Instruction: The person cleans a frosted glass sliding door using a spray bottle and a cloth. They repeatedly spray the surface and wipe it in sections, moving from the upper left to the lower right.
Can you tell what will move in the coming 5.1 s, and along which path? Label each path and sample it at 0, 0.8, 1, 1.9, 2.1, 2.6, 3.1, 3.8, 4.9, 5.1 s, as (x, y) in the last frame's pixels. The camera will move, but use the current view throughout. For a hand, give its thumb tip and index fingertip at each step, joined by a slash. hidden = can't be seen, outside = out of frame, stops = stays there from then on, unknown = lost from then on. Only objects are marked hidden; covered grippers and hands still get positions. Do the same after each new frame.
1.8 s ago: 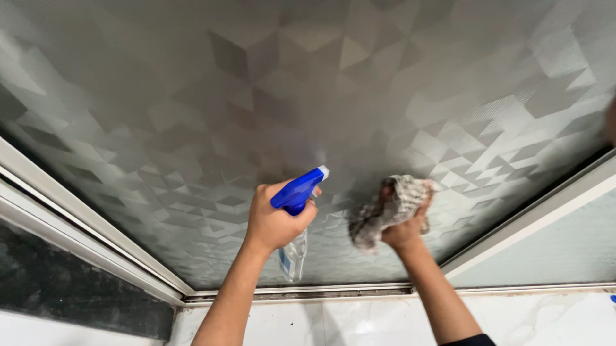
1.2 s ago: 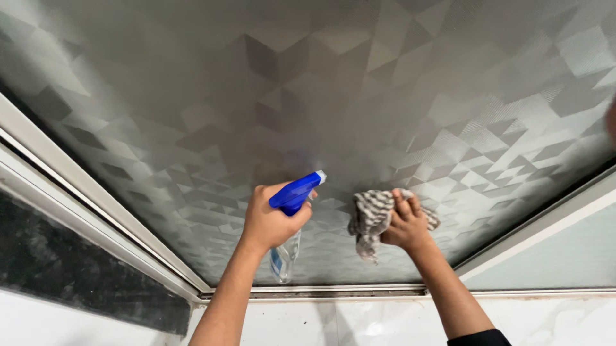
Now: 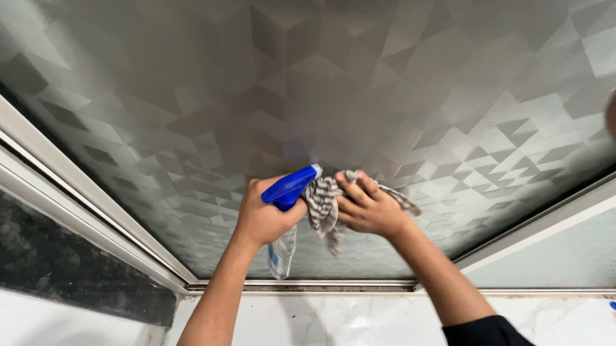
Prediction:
clear spray bottle with blue trigger head: (285, 210) (284, 208) (281, 208) (249, 200) (250, 200) (250, 197) (252, 197) (250, 201) (229, 210) (230, 210)
gray and white striped cloth: (339, 202) (354, 195) (339, 192) (373, 162) (366, 169) (345, 182) (331, 179) (312, 168) (383, 191) (373, 197)
left hand: (301, 198)/(307, 176) (300, 198)/(303, 186) (299, 197)/(296, 192) (267, 189)/(275, 178) (267, 188)/(276, 178) (268, 186)/(277, 175) (272, 186)/(270, 178) (269, 189)/(263, 186) (243, 192)/(249, 178) (243, 194)/(249, 177)
right hand: (338, 210)/(332, 198) (351, 197)/(346, 185) (332, 193)/(324, 178) (349, 167)/(368, 131) (341, 173)/(350, 144) (337, 188)/(342, 177) (314, 188)/(321, 166) (300, 172)/(299, 153) (381, 223)/(381, 200) (375, 205)/(381, 201)

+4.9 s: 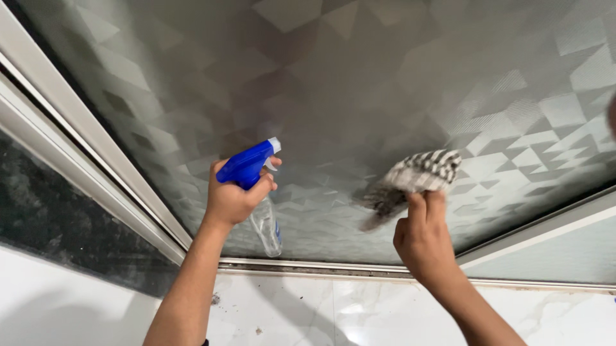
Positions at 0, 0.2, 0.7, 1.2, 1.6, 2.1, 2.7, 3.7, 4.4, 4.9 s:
clear spray bottle with blue trigger head: (253, 192) (254, 192) (252, 193) (252, 195) (250, 195) (251, 196) (249, 195) (196, 205) stops
gray and white striped cloth: (412, 183) (400, 188) (285, 167) (344, 176) (399, 172) (305, 165) (344, 189) (275, 185) (301, 185) (260, 200)
left hand: (268, 174)/(275, 160) (268, 177)/(275, 159) (267, 177)/(270, 174) (269, 181)/(277, 171) (267, 178)/(270, 172) (267, 182)/(272, 173) (265, 181)/(271, 163) (212, 189)/(220, 178) (213, 189)/(220, 173) (214, 189)/(220, 178)
right hand: (408, 216)/(410, 191) (401, 197)/(408, 193) (286, 188)/(283, 167) (349, 189)/(346, 175) (381, 187)/(393, 154) (295, 192)/(297, 164) (351, 208)/(344, 185) (280, 201)/(274, 181) (309, 207)/(301, 186) (277, 215)/(266, 200)

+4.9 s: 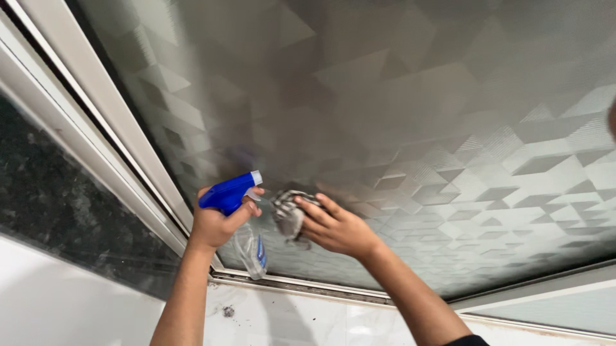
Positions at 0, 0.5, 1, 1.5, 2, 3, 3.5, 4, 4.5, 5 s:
clear spray bottle with blue trigger head: (237, 217) (238, 218) (236, 218) (233, 218) (234, 222) (234, 222) (234, 222) (236, 236) (242, 242) (235, 248)
gray and white striped cloth: (291, 215) (358, 224) (306, 202) (279, 207) (319, 222) (317, 222) (269, 206) (299, 218) (254, 215) (258, 211)
left hand: (251, 203)/(257, 193) (250, 204)/(256, 190) (249, 204)/(256, 189) (246, 203)/(251, 187) (250, 202)/(254, 197) (249, 203)/(253, 198) (247, 203)/(243, 194) (250, 225)/(235, 204) (241, 241)/(222, 216) (232, 257)/(223, 232)
right hand: (306, 231)/(296, 215) (365, 240)/(358, 227) (316, 222)/(308, 202) (302, 223)/(284, 210) (330, 235)/(317, 221) (328, 235)/(315, 223) (283, 223)/(274, 208) (297, 241)/(294, 211) (267, 219)/(264, 216) (274, 215)/(268, 207)

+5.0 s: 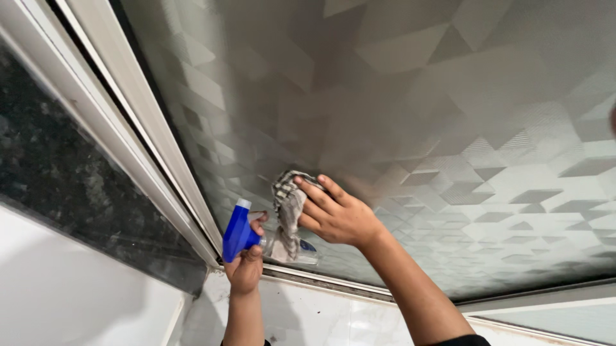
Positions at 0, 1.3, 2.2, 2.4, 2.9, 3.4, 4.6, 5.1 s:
clear spray bottle with blue trigger head: (262, 241) (245, 240) (229, 239) (231, 238) (236, 245) (230, 246) (227, 250) (223, 248)
gray and white striped cloth: (290, 206) (235, 157) (236, 154) (235, 156) (227, 195) (219, 165) (247, 203) (199, 141)
left hand: (258, 250)/(250, 224) (239, 246)/(226, 217) (232, 243)/(209, 217) (235, 235)/(207, 214) (237, 239)/(212, 221) (232, 241)/(209, 222) (229, 245)/(206, 228) (226, 242)/(204, 225)
right hand: (305, 212)/(300, 203) (273, 188)/(243, 152) (255, 163)/(248, 152) (268, 176)/(244, 156) (263, 199)/(246, 188) (242, 178)/(215, 154) (274, 212)/(258, 199) (215, 167)/(211, 141)

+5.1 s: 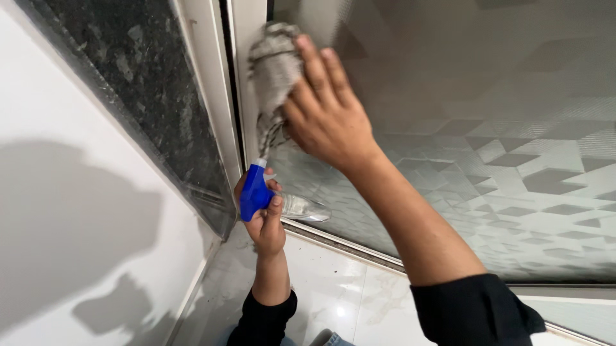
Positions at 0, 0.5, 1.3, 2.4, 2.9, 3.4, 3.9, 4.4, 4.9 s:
clear spray bottle with blue trigger head: (273, 202) (273, 206) (278, 207) (291, 210) (300, 211) (301, 208) (327, 212) (359, 258) (425, 296)
gray and white striped cloth: (275, 79) (307, 184) (283, 122) (311, 131) (343, 140) (301, 150) (311, 170) (319, 176) (334, 187)
left hand: (278, 196)/(255, 173) (268, 202)/(243, 179) (277, 202)/(255, 178) (281, 213)/(276, 184) (293, 214)/(289, 185) (295, 208)/(290, 181) (312, 216)/(313, 196) (334, 223)/(328, 186) (372, 220)/(360, 189)
right hand: (286, 113)/(290, 81) (329, 200)/(316, 177) (308, 153)/(304, 143) (344, 161)/(336, 137) (348, 170)/(347, 144) (316, 188)/(311, 160) (332, 237)/(359, 210) (348, 267)/(356, 242) (419, 300)/(436, 255)

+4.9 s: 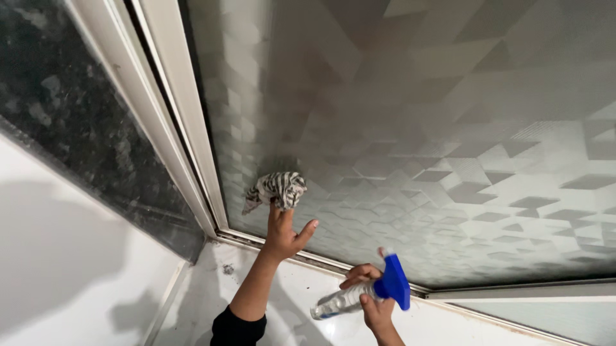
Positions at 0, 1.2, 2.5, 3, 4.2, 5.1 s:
clear spray bottle with blue trigger head: (368, 291) (379, 314) (397, 293) (400, 287) (410, 284) (413, 291)
gray and white striped cloth: (277, 190) (375, 228) (371, 203) (376, 227) (381, 198) (354, 200)
left hand: (316, 221)/(302, 191) (377, 243)/(384, 228) (383, 220)/(394, 208) (376, 235)/(390, 218) (391, 217)/(400, 198) (374, 219)/(352, 184)
right hand: (361, 295)/(380, 251) (416, 323)/(407, 298) (418, 299)/(426, 270) (415, 304)/(431, 272) (421, 304)/(442, 269) (424, 312)/(446, 282)

